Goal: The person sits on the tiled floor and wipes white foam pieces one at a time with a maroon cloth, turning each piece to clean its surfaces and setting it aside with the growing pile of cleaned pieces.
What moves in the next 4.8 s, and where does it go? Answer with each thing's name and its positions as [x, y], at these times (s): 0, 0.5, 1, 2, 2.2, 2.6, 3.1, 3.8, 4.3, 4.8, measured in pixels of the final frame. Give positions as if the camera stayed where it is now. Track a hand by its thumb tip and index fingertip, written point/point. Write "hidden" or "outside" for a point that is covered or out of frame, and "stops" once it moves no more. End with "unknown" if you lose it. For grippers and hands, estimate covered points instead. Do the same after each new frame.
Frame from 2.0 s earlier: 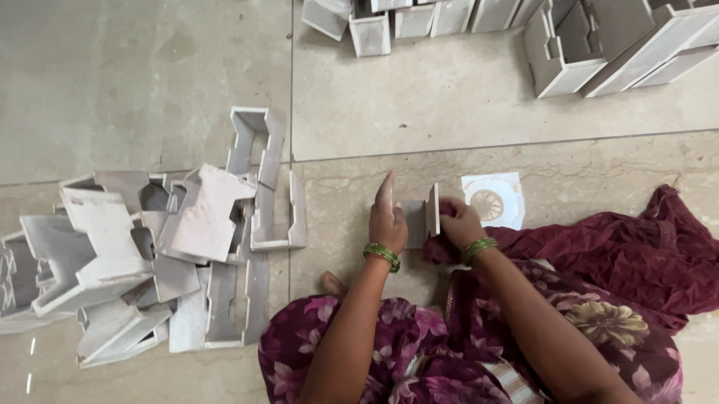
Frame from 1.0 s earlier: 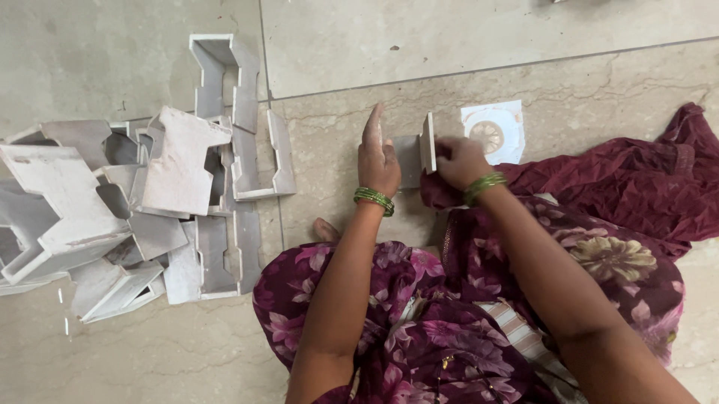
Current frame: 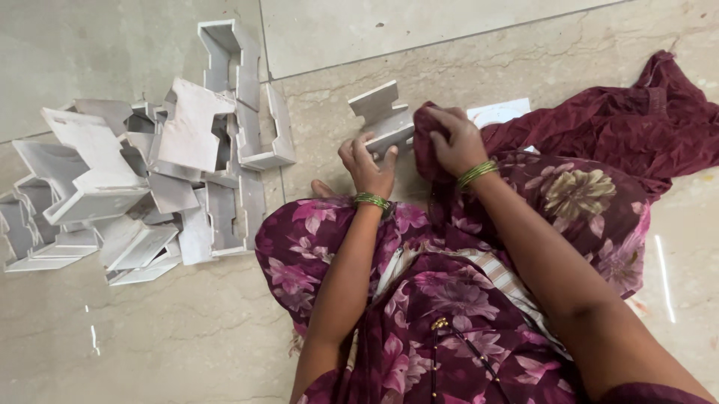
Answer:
white U-shaped foam piece: [382, 118] [390, 122] [382, 123] [374, 121] [375, 121] [371, 125] [369, 126] [368, 125] [367, 126] [378, 121]
left hand: [394, 149]/[370, 130] [386, 146]/[392, 129] [402, 139]/[396, 124] [397, 132]/[389, 100] [399, 128]/[395, 98] [395, 132]/[392, 104] [391, 134]/[388, 107] [389, 133]/[385, 105] [389, 133]/[384, 105] [400, 134]/[398, 113]
right hand: [433, 133]/[428, 104] [426, 137]/[418, 110] [434, 126]/[443, 104] [406, 137]/[410, 120] [405, 133]/[409, 117] [405, 136]/[408, 118] [405, 142]/[409, 119] [401, 163]/[401, 133] [399, 162]/[397, 145] [399, 142]/[413, 105]

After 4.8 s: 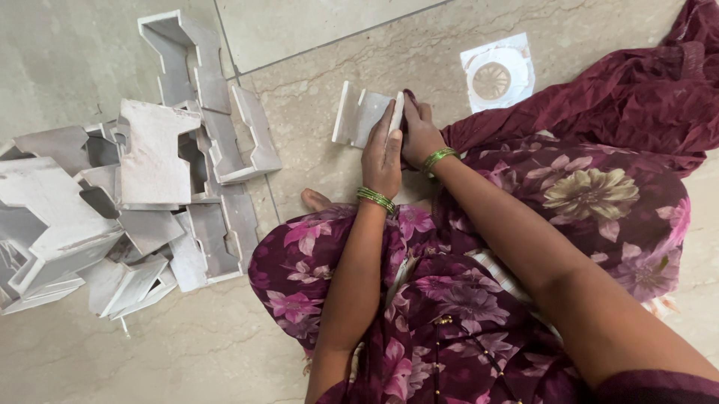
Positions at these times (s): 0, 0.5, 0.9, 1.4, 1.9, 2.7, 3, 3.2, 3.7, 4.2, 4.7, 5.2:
white U-shaped foam piece: [368, 117] [366, 119] [366, 118] [365, 114] [403, 96] [372, 120] [373, 119] [375, 122] stops
left hand: [395, 131]/[391, 103] [394, 129]/[389, 100] [394, 129]/[389, 99] [392, 130]/[385, 107] [370, 122]/[359, 110] [410, 144]/[401, 107] [415, 146]/[404, 118] [414, 144]/[406, 126] [416, 150]/[413, 121] [416, 139]/[408, 109] stops
right hand: [394, 130]/[406, 85] [405, 125]/[409, 80] [408, 123]/[410, 89] [427, 139]/[417, 122] [462, 100]/[459, 62] [411, 141]/[414, 82] [416, 125]/[420, 67] [415, 135]/[411, 86] [422, 134]/[424, 84] [425, 133]/[419, 90] [433, 111]/[416, 80] [432, 110]/[414, 75]

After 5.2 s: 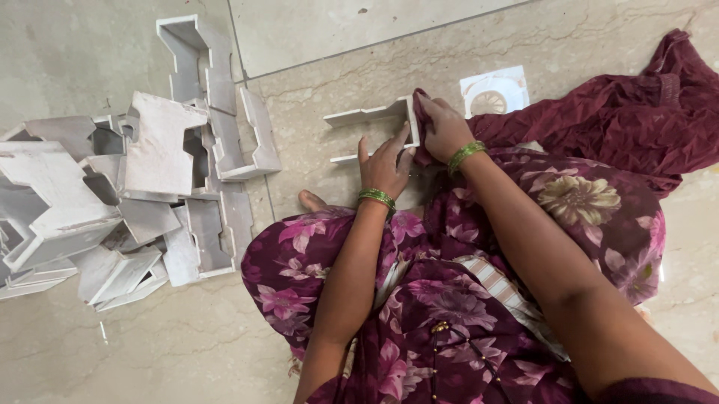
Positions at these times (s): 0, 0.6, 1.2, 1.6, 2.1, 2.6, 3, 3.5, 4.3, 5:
white U-shaped foam piece: [377, 129] [378, 130] [376, 129] [375, 128] [374, 129] [384, 129] [375, 130] [377, 132] [402, 144] [390, 133]
left hand: [412, 149]/[406, 122] [413, 151]/[407, 123] [412, 146]/[406, 131] [411, 148]/[406, 131] [408, 148]/[405, 132] [423, 158]/[413, 131] [411, 168]/[402, 134] [405, 170]/[408, 156] [413, 191]/[423, 180] [414, 174]/[419, 158]
right hand: [427, 123]/[412, 90] [418, 132]/[409, 95] [420, 128]/[405, 109] [418, 124]/[407, 100] [423, 124]/[407, 102] [448, 111]/[429, 96] [449, 133]/[433, 120] [418, 143]/[411, 122] [432, 140]/[424, 124] [427, 154]/[419, 152]

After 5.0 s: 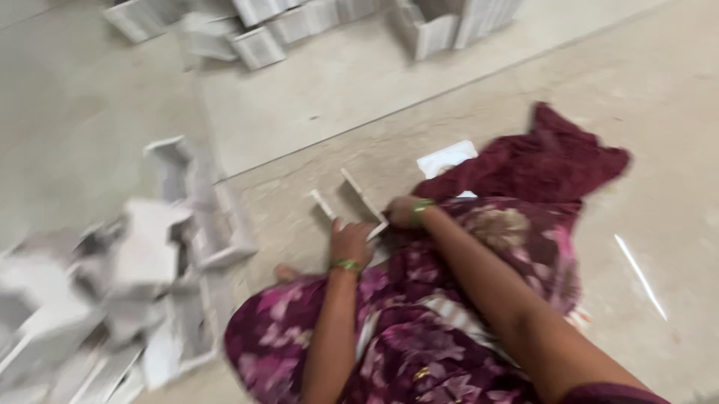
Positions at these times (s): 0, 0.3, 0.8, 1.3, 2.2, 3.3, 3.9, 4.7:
white U-shaped foam piece: [351, 208] [299, 188] [141, 337] [187, 324] [187, 324] hidden hidden hidden
left hand: [377, 239]/[378, 224] [336, 220]/[335, 210] [175, 369]/[181, 352] [151, 368]/[155, 370] [390, 256]/[379, 199] [386, 262]/[377, 204] stops
right hand: [384, 219]/[378, 220] [397, 194]/[381, 188] [392, 195]/[380, 185] [396, 201]/[379, 193] [452, 118]/[470, 109] [417, 86]/[413, 70] [406, 76]/[422, 58] [413, 35]/[419, 43]

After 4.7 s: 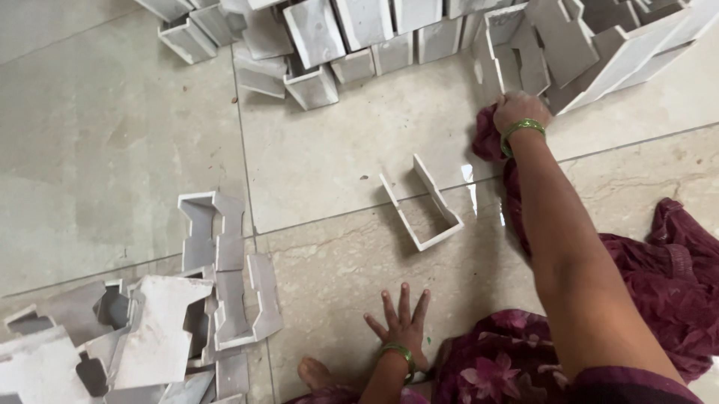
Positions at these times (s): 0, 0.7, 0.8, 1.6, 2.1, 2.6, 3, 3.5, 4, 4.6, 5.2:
left hand: [424, 365]/[424, 291] [428, 364]/[425, 285] [431, 365]/[425, 285] [388, 320]/[377, 276] [393, 308]/[393, 286] [387, 329]/[349, 274] [398, 311]/[363, 278] [406, 328]/[345, 275] [410, 334]/[361, 280] [413, 338]/[366, 280] [421, 342]/[365, 294]
right hand: [498, 93]/[502, 101] [468, 196]/[479, 202] [467, 204]/[475, 209] [422, 295]/[432, 290] [433, 311]/[442, 283] [432, 289]/[435, 263] [430, 278]/[425, 257] [401, 303]/[395, 276] [429, 274]/[423, 254] [423, 281]/[414, 259] [414, 319]/[405, 301]

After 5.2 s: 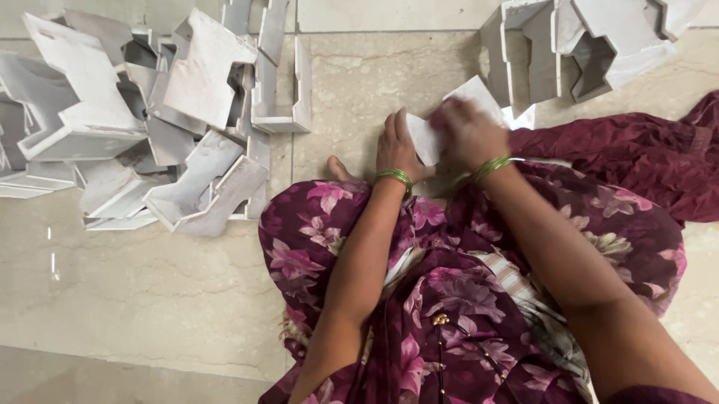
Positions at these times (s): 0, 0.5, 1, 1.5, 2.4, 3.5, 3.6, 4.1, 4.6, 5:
left hand: [435, 166]/[400, 106] [437, 172]/[397, 111] [435, 169]/[398, 108] [435, 169]/[398, 110] [436, 150]/[394, 103] [426, 142]/[383, 101] [424, 144]/[383, 99] [430, 174]/[398, 108] [422, 161]/[386, 106] [426, 159]/[386, 104]
right hand: [445, 131]/[442, 112] [479, 134]/[474, 109] [478, 104]/[475, 79] [488, 120]/[487, 104] [400, 124]/[399, 117] [403, 129]/[400, 120] [402, 130]/[398, 119] [452, 128]/[440, 118] [432, 155]/[421, 143] [437, 152]/[423, 141]

